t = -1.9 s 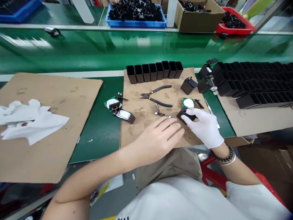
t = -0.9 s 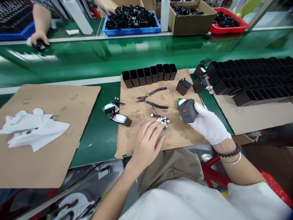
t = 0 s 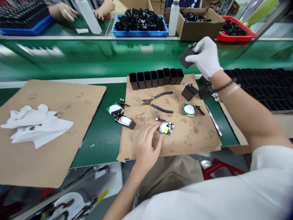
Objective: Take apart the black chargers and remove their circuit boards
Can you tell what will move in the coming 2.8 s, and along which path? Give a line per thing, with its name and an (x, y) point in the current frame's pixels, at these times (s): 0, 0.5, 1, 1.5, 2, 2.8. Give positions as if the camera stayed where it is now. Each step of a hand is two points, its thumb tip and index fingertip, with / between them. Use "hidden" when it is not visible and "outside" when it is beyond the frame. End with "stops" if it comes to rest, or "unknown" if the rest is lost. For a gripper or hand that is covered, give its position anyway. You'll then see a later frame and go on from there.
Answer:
black charger: (188, 57) (190, 68) (185, 68) (181, 67) (174, 64) (174, 64)
black charger case: (179, 76) (179, 76) (179, 76) (179, 76) (183, 70) (148, 143)
left hand: (159, 135)/(159, 126) (159, 136)/(161, 130) (159, 136)/(161, 131) (159, 136)/(162, 131) (159, 136)/(161, 131) (156, 150)/(147, 128)
right hand: (187, 61)/(191, 54) (184, 66)/(186, 62) unknown

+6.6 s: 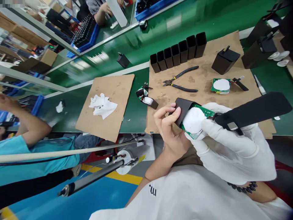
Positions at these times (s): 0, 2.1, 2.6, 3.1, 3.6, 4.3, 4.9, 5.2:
black charger case: (183, 111) hidden hidden (188, 116) (196, 135) (201, 110) (198, 109) (196, 112)
circuit board with plug cover: (197, 120) hidden hidden (189, 116) (194, 127) hidden hidden hidden

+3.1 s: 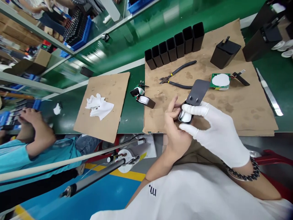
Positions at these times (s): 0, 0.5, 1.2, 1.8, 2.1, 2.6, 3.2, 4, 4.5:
black charger case: (185, 115) (192, 135) (193, 108) (186, 108) (186, 111) (195, 110) (194, 106) (192, 85) (182, 110)
circuit board with plug cover: (186, 116) (191, 127) hidden hidden hidden hidden hidden hidden hidden
left hand: (192, 118)/(181, 116) (189, 147)/(183, 127) (200, 114)/(198, 115) (176, 118)/(172, 113) (186, 109)/(193, 102) (186, 108)/(191, 102) (188, 104)/(194, 98) (187, 109)/(189, 101) (194, 116)/(188, 100)
right hand: (184, 122)/(181, 110) (215, 113)/(214, 103) (201, 108)/(201, 104) (200, 113)/(197, 106) (196, 117)/(189, 110) (191, 115)/(189, 107) (199, 110)/(199, 103) (203, 92)/(214, 88) (189, 116)/(185, 103)

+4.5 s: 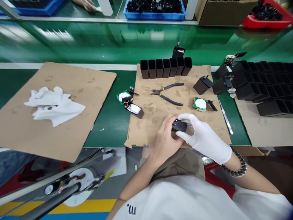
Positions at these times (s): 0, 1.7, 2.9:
black charger case: (179, 126) (144, 73) (144, 73)
black charger case: (187, 66) (187, 66) (177, 127)
circuit board with plug cover: (230, 59) (210, 45) (216, 136)
left hand: (181, 131)/(179, 116) (168, 119)/(175, 113) (184, 140)/(181, 116)
right hand: (178, 131)/(176, 118) (235, 12)/(209, 36) (224, 124)/(201, 117)

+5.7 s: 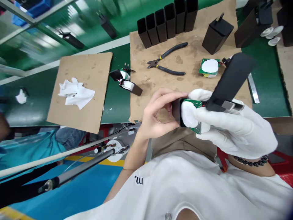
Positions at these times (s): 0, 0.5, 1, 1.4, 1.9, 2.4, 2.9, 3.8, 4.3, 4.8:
black charger case: (178, 111) (187, 106) (189, 113) (188, 109) (186, 92) (180, 92) (176, 93) (190, 74) (173, 89) (179, 89)
left hand: (187, 123)/(186, 96) (185, 118)/(185, 93) (184, 137)/(189, 105) (194, 130)/(189, 101) (193, 104)/(188, 92) (180, 105)/(178, 95) (176, 96)/(182, 88) (172, 94)/(176, 92) (173, 96)/(177, 85) (175, 103)/(183, 84)
right hand: (197, 128)/(183, 118) (197, 121)/(181, 114) (218, 102)/(214, 82) (202, 98)/(203, 90) (196, 95)/(193, 90) (192, 101)/(189, 92) (187, 104)/(183, 94) (206, 75)/(188, 74) (187, 95)/(185, 89) (186, 97)/(180, 89)

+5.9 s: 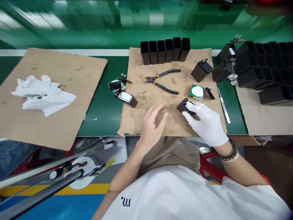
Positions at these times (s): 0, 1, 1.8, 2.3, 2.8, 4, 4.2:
black charger case: (186, 108) (198, 102) (205, 82) (204, 28) (194, 26) (169, 34) (169, 34)
black charger case: (185, 50) (185, 50) (185, 50) (185, 50) (185, 50) (172, 98) (173, 99)
left hand: (167, 112)/(169, 102) (173, 97)/(175, 94) (177, 113)/(182, 114) unknown
right hand: (186, 110)/(185, 102) (192, 106)/(193, 100) (211, 80)/(207, 76) (195, 16)/(202, 13) (190, 34)/(192, 24) (179, 109)/(187, 92) (193, 101)/(202, 85)

